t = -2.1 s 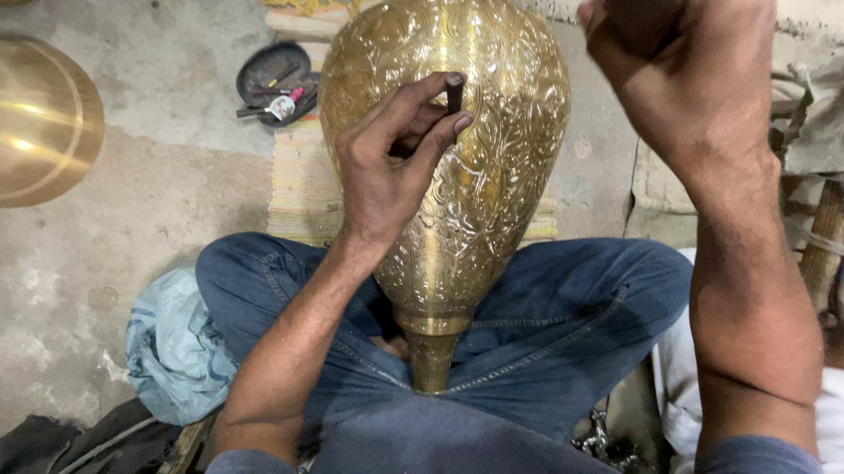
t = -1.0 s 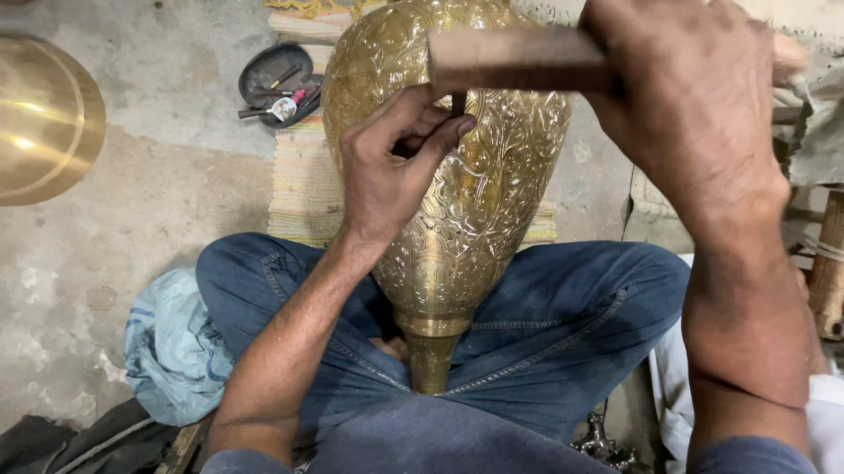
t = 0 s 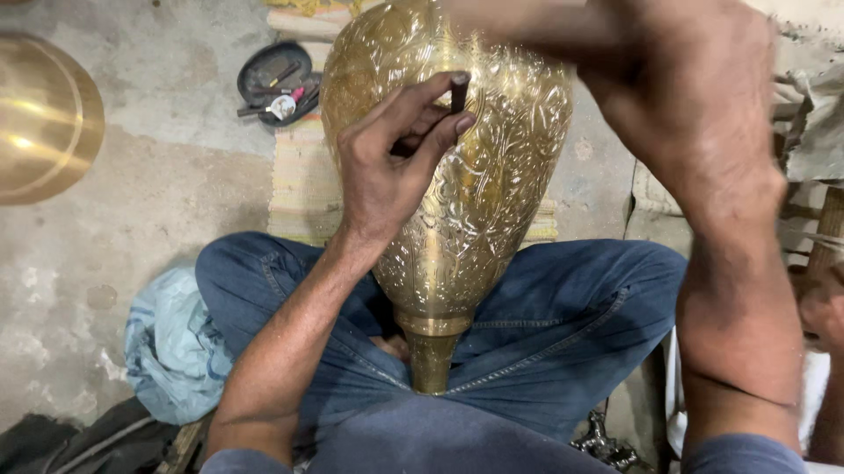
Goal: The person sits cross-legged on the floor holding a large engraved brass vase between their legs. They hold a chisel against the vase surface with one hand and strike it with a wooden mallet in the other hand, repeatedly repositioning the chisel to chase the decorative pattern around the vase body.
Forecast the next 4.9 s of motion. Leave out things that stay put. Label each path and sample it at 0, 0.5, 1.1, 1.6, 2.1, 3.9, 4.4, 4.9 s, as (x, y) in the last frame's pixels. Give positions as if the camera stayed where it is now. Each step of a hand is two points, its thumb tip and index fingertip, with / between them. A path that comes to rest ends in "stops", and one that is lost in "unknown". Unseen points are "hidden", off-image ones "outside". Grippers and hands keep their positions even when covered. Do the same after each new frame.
small dark metal chisel: (459, 95) (461, 96) (463, 106) (430, 86) (411, 89) (462, 61) (464, 65) (464, 68)
wooden mallet stick: (580, 29) (612, 36) (596, 73) (597, 55) (608, 76) outside (598, 13) (605, 7)
left hand: (462, 126)/(454, 85) (465, 125)/(458, 81) (464, 124)/(457, 109) (441, 114)/(435, 70) (421, 116)/(409, 71) (470, 84)/(455, 48) (471, 84)/(456, 46) (470, 84)/(458, 59)
right hand: (609, 57)/(616, 41) (580, 56)/(619, 54) (587, 72)/(613, 63) (592, 71)/(619, 45) (597, 106)/(623, 80) (614, 9)/(640, 18) (595, 19)/(624, 23) unknown

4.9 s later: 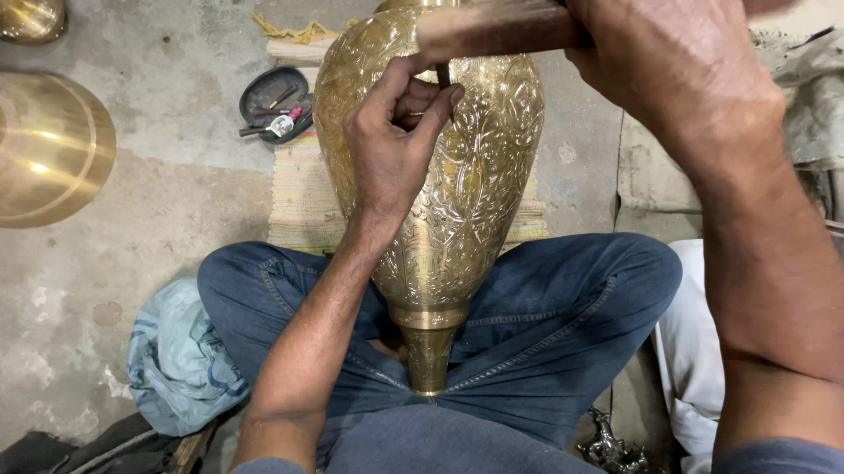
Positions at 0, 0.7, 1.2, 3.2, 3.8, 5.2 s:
small dark metal chisel: (443, 76) (441, 70) (443, 78) (443, 71) (443, 74) (448, 107)
wooden mallet stick: (563, 14) (570, 5) (584, 27) hidden hidden (573, 59)
left hand: (450, 90)/(437, 69) (450, 91)/(436, 66) (451, 94)/(436, 77) (452, 93)/(438, 66) (450, 98)/(435, 77) (451, 129)/(445, 92)

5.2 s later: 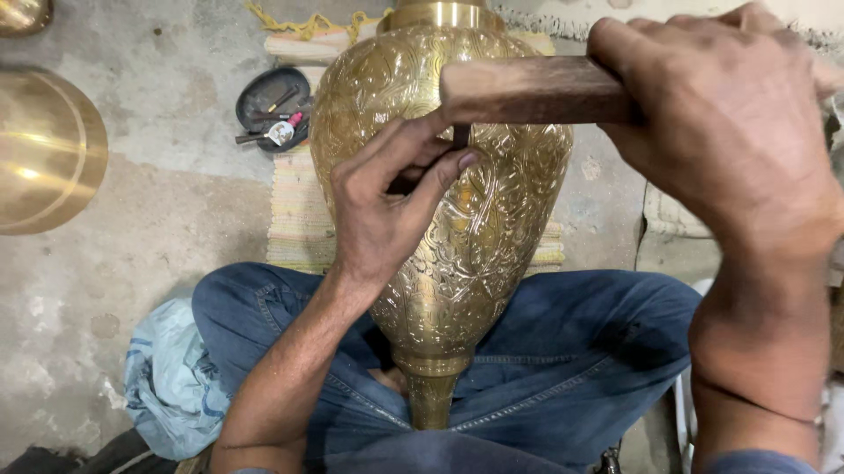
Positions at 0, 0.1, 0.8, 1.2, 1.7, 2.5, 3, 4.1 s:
large engraved brass vase: (439, 194) (439, 194) (439, 194) (439, 194) (439, 194) (443, 174) (446, 182) (439, 183)
small dark metal chisel: (462, 136) (462, 128) (463, 132) (463, 139) (378, 142) (317, 208) (315, 213) (375, 215)
wooden mallet stick: (613, 90) (615, 33) (625, 56) (590, 92) (624, 82) (591, 113) (604, 119) (619, 206)
left hand: (464, 160)/(459, 120) (465, 161)/(458, 119) (465, 163)/(457, 120) (464, 170)/(455, 140) (388, 167)/(368, 132) (322, 198)/(333, 199) (319, 209)/(329, 212) (387, 225)/(367, 203)
right hand: (597, 84)/(622, 60) (592, 81)/(607, 62) (578, 87)/(599, 68) (592, 81)/(596, 76) (604, 106)/(632, 82) (582, 91)/(560, 95) (594, 106)/(575, 115) (582, 233)/(629, 202)

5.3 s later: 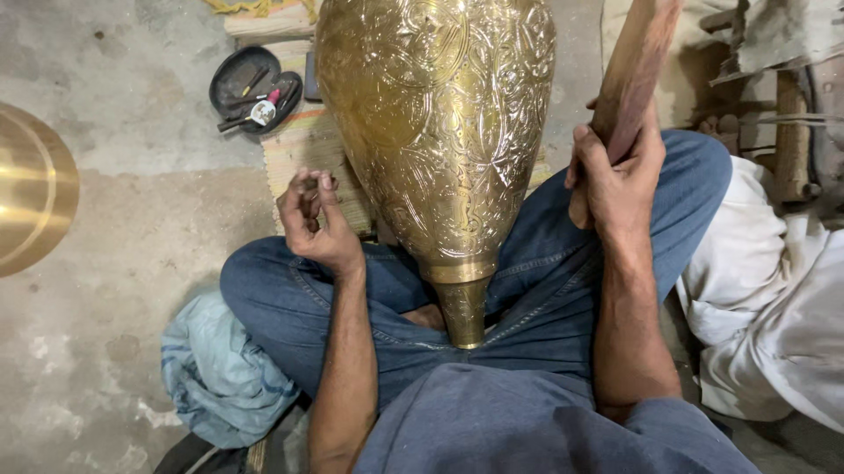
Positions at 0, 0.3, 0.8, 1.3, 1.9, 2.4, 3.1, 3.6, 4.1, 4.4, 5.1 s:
small dark metal chisel: (316, 187) (310, 188) (384, 139) (383, 256) (419, 94) (470, 49) stops
wooden mallet stick: (625, 99) (567, 112) (551, 132) (589, 128) (570, 107) (542, 30) outside outside (549, 10) outside outside
left hand: (323, 178)/(300, 169) (318, 182)/(296, 175) (400, 135)/(379, 125) (398, 241)/(380, 236) (429, 115)/(410, 78) (473, 73)/(467, 31) (467, 83)/(464, 44) (467, 90)/(466, 53) (467, 86)/(462, 55) (468, 86)/(466, 48) (468, 83)/(462, 56)
right hand: (581, 131)/(599, 105) (537, 146)/(558, 121) (528, 164)/(539, 141) (557, 139)/(561, 121) (536, 144)/(561, 113) (547, 54)/(561, 1) (551, 16)/outside (558, 18)/outside (548, 26)/outside (549, 22)/outside (549, 22)/outside

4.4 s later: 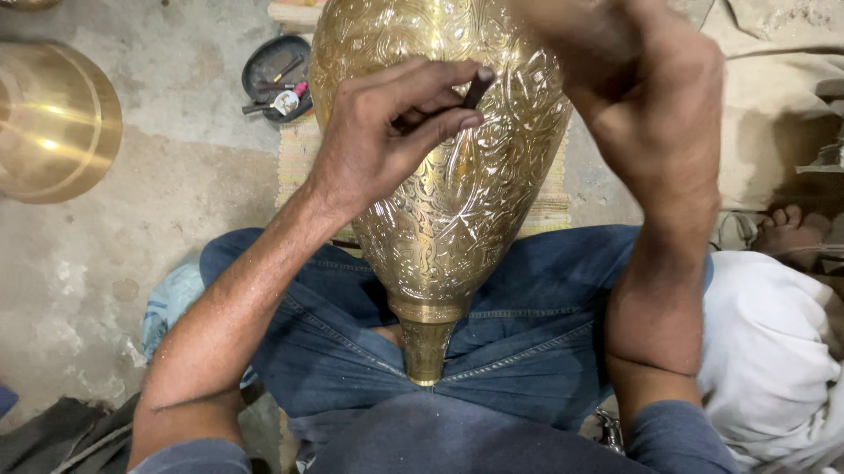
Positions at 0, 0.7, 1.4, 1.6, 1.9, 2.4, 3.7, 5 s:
wooden mallet stick: (600, 39) (619, 34) (618, 38) (620, 32) (610, 37) (602, 51) (606, 38) (611, 50)
right hand: (576, 72)/(598, 42) (578, 71)/(599, 24) (573, 69)/(606, 46) (571, 71)/(611, 52) (577, 74)/(601, 42) (585, 73)/(592, 53) (628, 51)/(649, 17) (571, 68)/(591, 33)

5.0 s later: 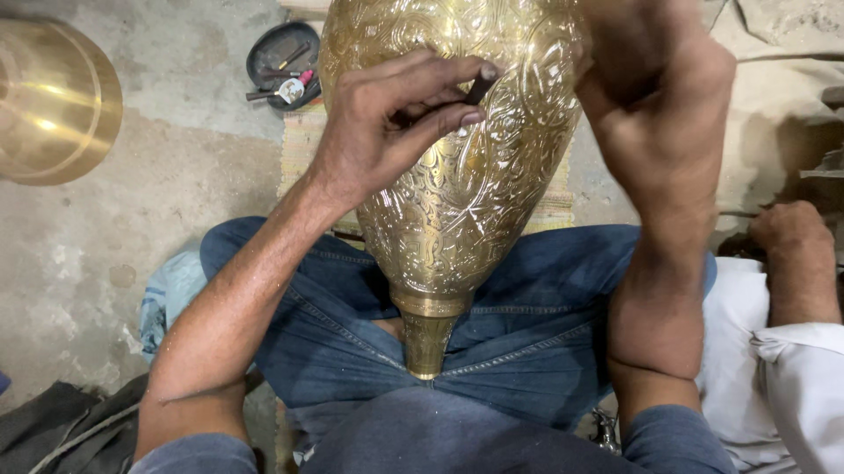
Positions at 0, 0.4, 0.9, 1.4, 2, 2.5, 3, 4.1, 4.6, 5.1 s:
small dark metal chisel: (481, 87) (483, 87) (486, 90) (479, 97) (472, 78) (468, 89) (471, 75) (470, 73) (466, 86) hidden
wooden mallet stick: (626, 46) (599, 45) (601, 55) (586, 74) (626, 19) (606, 66) (610, 39) (612, 49) (577, 66) (583, 69)
left hand: (470, 119)/(475, 80) (473, 122)/(483, 81) (470, 123)/(484, 82) (469, 114)/(478, 81) (467, 111)/(474, 67) (465, 113)/(471, 67) (463, 108)/(468, 63) (461, 108)/(463, 65) (463, 110)/(468, 68) (466, 108)/(478, 62)
right hand: (585, 63)/(608, 28) (584, 79)/(603, 42) (584, 75)/(596, 55) (583, 73)/(609, 45) (604, 29)/outside (614, 66)/(622, 48) (601, 62)/(628, 32) (589, 68)/(604, 42) (580, 74)/(601, 33) (584, 56)/(613, 34)

